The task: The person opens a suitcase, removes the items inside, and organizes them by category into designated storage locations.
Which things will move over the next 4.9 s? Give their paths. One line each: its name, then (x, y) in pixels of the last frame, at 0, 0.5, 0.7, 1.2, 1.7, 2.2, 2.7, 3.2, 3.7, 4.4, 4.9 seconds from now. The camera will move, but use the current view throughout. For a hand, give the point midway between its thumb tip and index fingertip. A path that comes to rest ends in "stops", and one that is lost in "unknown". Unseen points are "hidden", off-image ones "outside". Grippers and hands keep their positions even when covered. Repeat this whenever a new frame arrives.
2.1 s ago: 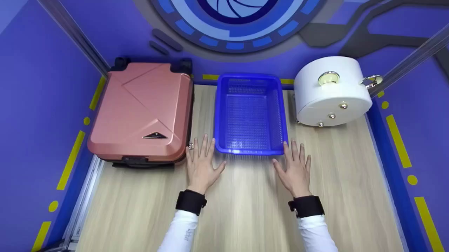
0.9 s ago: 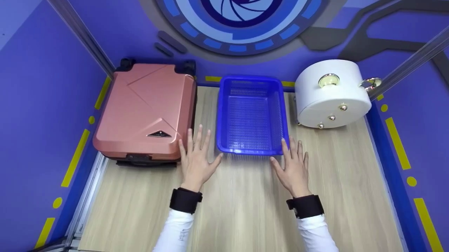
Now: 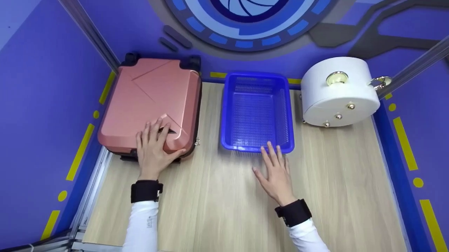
pink hard-shell suitcase: (152, 106) (155, 111) (157, 114) (159, 117) (159, 117) (159, 116) (159, 117) (160, 117) (160, 117) stops
left hand: (181, 139) (191, 140) (196, 139) (190, 142) (182, 144) (182, 144) (182, 143) (183, 143) (185, 142) (194, 137) (188, 145)
right hand: (260, 161) (244, 169) (242, 170) (229, 167) (218, 151) (217, 148) (216, 147) (217, 148) (219, 152) (220, 158) (219, 157)

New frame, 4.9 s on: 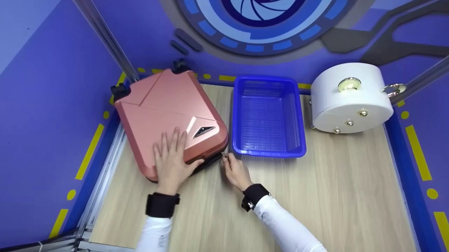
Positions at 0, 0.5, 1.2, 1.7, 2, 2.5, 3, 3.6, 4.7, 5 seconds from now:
left hand: (196, 149) (181, 153) (181, 154) (188, 152) (195, 149) (201, 142) (202, 144) (199, 157) (208, 147) (213, 143)

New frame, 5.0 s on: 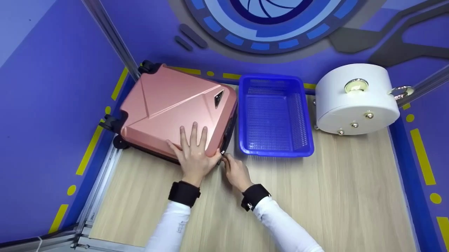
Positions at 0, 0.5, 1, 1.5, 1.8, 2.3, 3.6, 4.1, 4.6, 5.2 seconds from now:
left hand: (216, 141) (220, 135) (219, 141) (205, 143) (206, 144) (212, 144) unknown
right hand: (226, 161) (229, 160) (229, 160) (229, 160) (229, 162) (232, 163) (227, 171) (216, 174) (220, 170) (219, 142)

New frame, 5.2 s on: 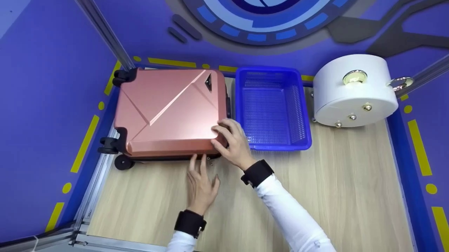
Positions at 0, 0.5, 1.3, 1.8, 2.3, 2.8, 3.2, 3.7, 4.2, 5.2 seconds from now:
left hand: (212, 167) (214, 167) (201, 169) (177, 169) (163, 168) (142, 168) (141, 172) (162, 180) (189, 173) (186, 180)
right hand: (215, 137) (208, 138) (209, 138) (208, 138) (209, 138) (209, 138) (209, 138) (220, 126) (212, 139) (215, 123)

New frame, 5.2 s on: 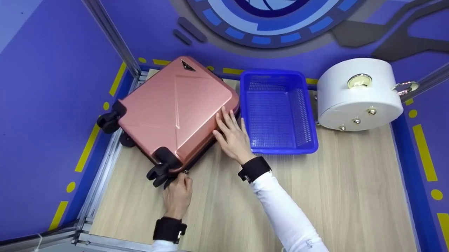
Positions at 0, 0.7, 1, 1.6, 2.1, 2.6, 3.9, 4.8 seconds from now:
pink hard-shell suitcase: (177, 113) (178, 112) (178, 112) (183, 109) (187, 107) stops
left hand: (189, 182) (171, 182) (173, 184) (203, 175) (223, 167) (218, 170) (165, 165) (146, 159)
right hand: (218, 125) (219, 125) (217, 132) (215, 139) stops

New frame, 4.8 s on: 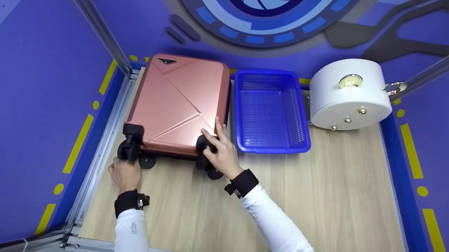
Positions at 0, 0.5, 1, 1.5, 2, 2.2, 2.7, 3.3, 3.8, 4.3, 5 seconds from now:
left hand: (139, 159) (138, 168) (140, 170) (139, 168) (133, 155) (129, 142) (128, 132) (149, 136) (192, 154) (193, 155) (181, 149)
right hand: (209, 141) (211, 139) (209, 138) (210, 141) (208, 142) (209, 143) (208, 144) (212, 158) (216, 162) (212, 162) (216, 160)

